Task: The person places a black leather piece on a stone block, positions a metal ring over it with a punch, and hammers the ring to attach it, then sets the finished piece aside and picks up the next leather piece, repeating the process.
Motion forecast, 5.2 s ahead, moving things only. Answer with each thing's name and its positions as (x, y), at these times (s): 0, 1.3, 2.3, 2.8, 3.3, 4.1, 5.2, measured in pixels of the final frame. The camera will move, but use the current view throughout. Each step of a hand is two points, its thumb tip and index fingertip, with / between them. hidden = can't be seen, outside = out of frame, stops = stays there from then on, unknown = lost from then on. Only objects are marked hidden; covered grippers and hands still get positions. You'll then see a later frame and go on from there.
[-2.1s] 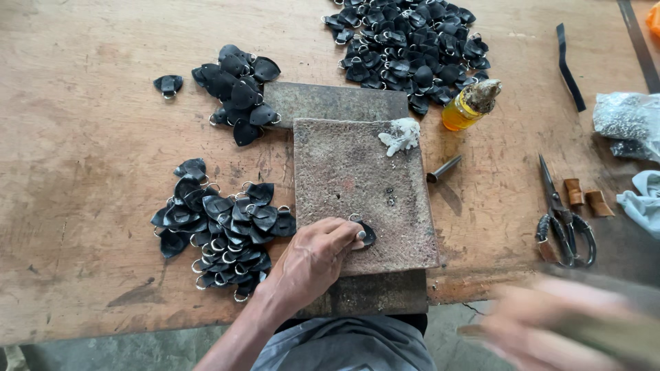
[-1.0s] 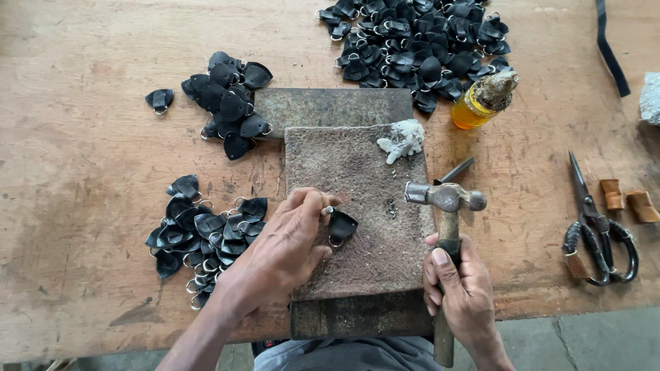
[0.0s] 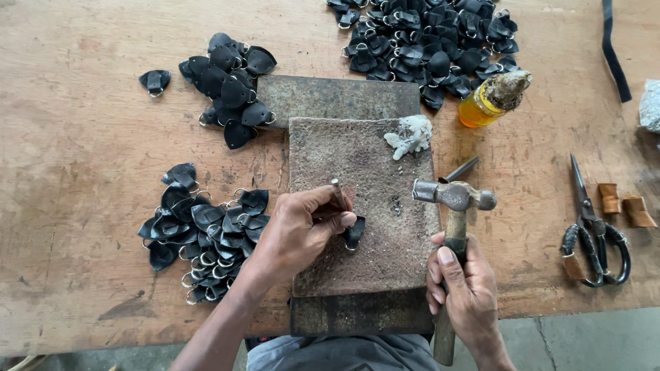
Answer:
ball-peen hammer: (455, 235) (452, 229) (641, 308) (459, 282) (466, 259) (471, 219) (476, 209)
thin metal punch: (339, 196) (354, 209) (359, 246) (365, 245) (373, 237) (357, 190) (363, 194)
black leather piece with metal ring: (353, 231) (358, 225) (350, 274) (356, 269) (364, 262) (369, 218) (375, 209)
left hand: (352, 219)/(349, 214) (362, 223)/(352, 221) (348, 263)/(353, 253) (354, 257)/(361, 244) (367, 254)/(367, 245) (370, 206)/(354, 205) (379, 235)/(361, 193)
right hand: (444, 252)/(434, 244) (444, 245)/(433, 236) (570, 339)/(549, 312) (462, 307)/(478, 297) (469, 301)/(470, 281) (461, 236)/(448, 228) (469, 229)/(455, 222)

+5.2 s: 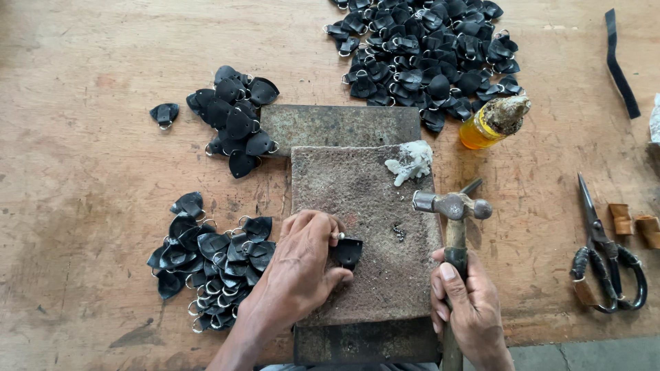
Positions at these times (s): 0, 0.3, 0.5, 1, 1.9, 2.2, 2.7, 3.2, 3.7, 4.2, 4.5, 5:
ball-peen hammer: (455, 247) (456, 249) (453, 248) (451, 260) (499, 311) (418, 305) (441, 273) (444, 273) (448, 269) (457, 258) (461, 254) (448, 260)
thin metal punch: (336, 236) (289, 217) (322, 236) (328, 238) (348, 269) (348, 269) (325, 245) (344, 279) (358, 238) (257, 148) (153, 151) (197, 147)
black leather piece with metal ring: (346, 253) (339, 252) (338, 261) (340, 267) (348, 279) (345, 271) (341, 258) (351, 264) (353, 259) (296, 180) (243, 132) (243, 132)
black leather piece with metal ring: (188, 204) (188, 204) (188, 204) (188, 204) (188, 204) (188, 204) (188, 204) (188, 204) (188, 204) (188, 204) (207, 198) (260, 182)
left hand: (353, 278)/(334, 235) (325, 239)/(317, 224) (336, 252)/(338, 250) (343, 256)/(334, 252) (345, 276)/(351, 262) (344, 266)/(349, 263) (340, 274)/(318, 249) (356, 289)/(336, 268) (365, 273)/(341, 256) (268, 169)/(257, 174) (184, 181)/(149, 173) (250, 184)/(219, 179)
right hand: (447, 268)/(435, 259) (447, 268)/(436, 259) (444, 268)/(434, 258) (440, 279)/(430, 267) (469, 354)/(453, 321) (425, 339)/(422, 305) (434, 297)/(426, 279) (438, 293)/(428, 277) (440, 294)/(432, 275) (446, 281)/(441, 265) (446, 275)/(442, 262) (434, 284)/(430, 269)

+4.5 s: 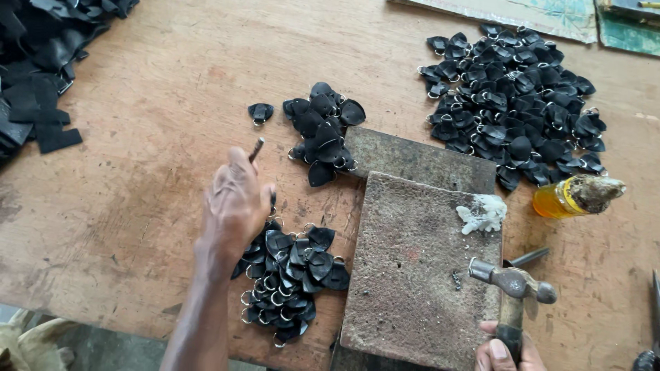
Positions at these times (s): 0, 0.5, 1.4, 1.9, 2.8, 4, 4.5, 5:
ball-peen hammer: (509, 325) (505, 329) (514, 347) (514, 348) (523, 350) stops
thin metal punch: (255, 151) (306, 161) (385, 294) (397, 292) (407, 274) (439, 295) (441, 305) (400, 272)
black leather piece with metal ring: (269, 200) (336, 201) (429, 310) (429, 310) (429, 310) (431, 318) (431, 324) (432, 329)
left hand: (271, 184)/(246, 170) (340, 206)/(317, 195) (397, 323)/(382, 289) (412, 342)/(392, 293) (432, 288)/(417, 270) (426, 342)/(426, 298) (422, 344)/(436, 306) (428, 329)/(420, 303)
right hand: (491, 342)/(486, 326) (486, 350)/(482, 333) (488, 364)/(485, 345) (490, 365)/(486, 347) (497, 367)/(494, 349) (492, 367)/(491, 352) stops

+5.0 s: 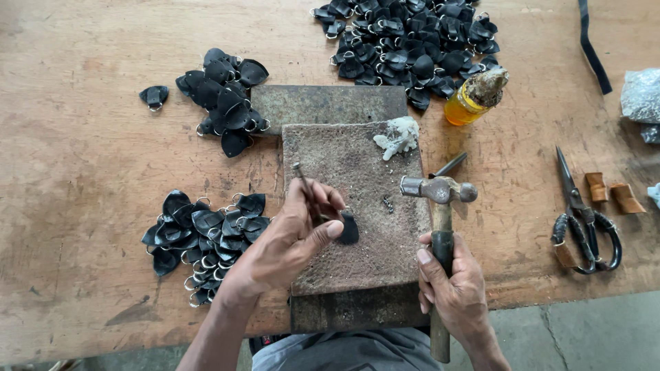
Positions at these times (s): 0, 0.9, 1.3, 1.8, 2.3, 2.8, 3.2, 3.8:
ball-peen hammer: (442, 232) (440, 233) (441, 233) (452, 274) outside (439, 258) (442, 247) (443, 248)
thin metal punch: (306, 188) (343, 217) (348, 220) (349, 231) (361, 238) (321, 191) (351, 204) (322, 205)
left hand: (344, 229)/(333, 210) (358, 232)/(356, 223) (364, 233)/(360, 231) (363, 239)/(353, 234) (365, 240)/(360, 237) (334, 210)/(330, 211) (364, 251)/(345, 206) (339, 224)/(335, 219)
right hand: (422, 253)/(420, 244) (420, 255)/(419, 245) (424, 255)/(421, 244) (449, 287)/(432, 264) outside (431, 274)/(422, 252) (434, 262)/(426, 244) (433, 262)/(425, 246)

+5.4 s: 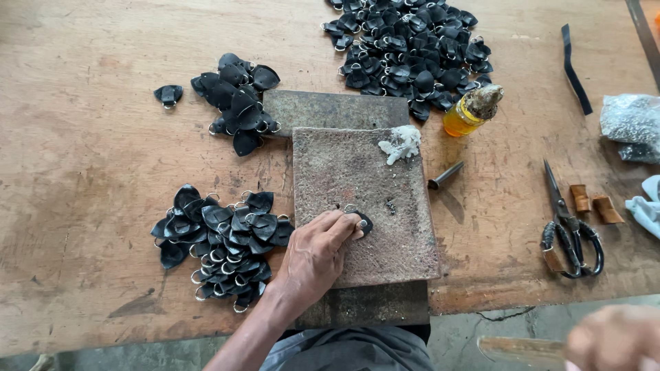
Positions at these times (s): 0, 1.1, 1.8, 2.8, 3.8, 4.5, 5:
ball-peen hammer: (567, 352) (447, 241) (451, 239) (451, 238) stops
thin metal punch: (358, 227) (355, 197) (363, 198) (341, 190) (357, 190) (355, 186) (362, 197)
black leather piece with metal ring: (362, 224) (363, 221) (362, 221) (363, 218) (366, 206) stops
left hand: (354, 234)/(358, 223) (361, 237)/(351, 206) (357, 234)/(355, 208) (356, 209)/(352, 206) (368, 204)/(361, 203) stops
right hand: (617, 365)/outside (440, 253)/(433, 239) (441, 251)/(433, 241) (440, 251)/(434, 240) (441, 246)/(434, 236) stops

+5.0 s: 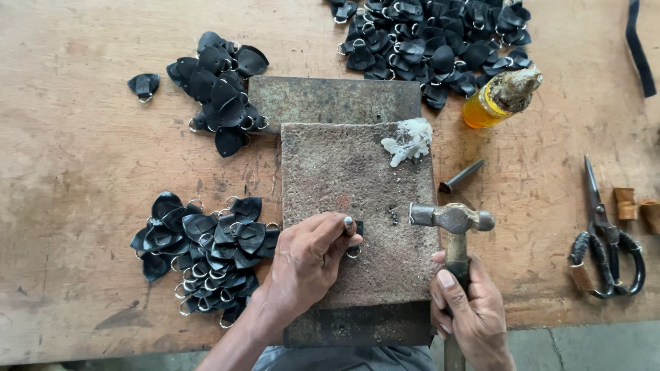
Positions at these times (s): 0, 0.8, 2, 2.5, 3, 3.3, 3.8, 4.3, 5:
ball-peen hammer: (456, 260) outside (505, 355) outside outside outside (443, 257) (438, 280) (444, 242)
thin metal punch: (348, 227) (335, 244) (339, 237) (348, 254) (352, 253) (352, 252) (339, 239) (348, 247) (321, 234)
black leather piece with metal ring: (355, 236) (339, 266) (349, 260) (346, 272) (340, 275) (341, 271) (345, 265) (347, 262) (346, 246)
left hand: (357, 236)/(349, 230) (346, 258)/(329, 257) (351, 253)/(342, 253) (354, 263)/(349, 255) (349, 260)/(351, 250) (350, 259)/(349, 250) (349, 255)/(344, 247) (355, 253)/(351, 247) (342, 265)/(322, 237)
right hand: (446, 275)/(436, 260) outside/(519, 342) outside/(476, 317) outside/(522, 345) outside/(535, 369) (479, 357)/(464, 320) (437, 284)/(430, 261) (448, 317)/(444, 274) (436, 260)/(425, 243)

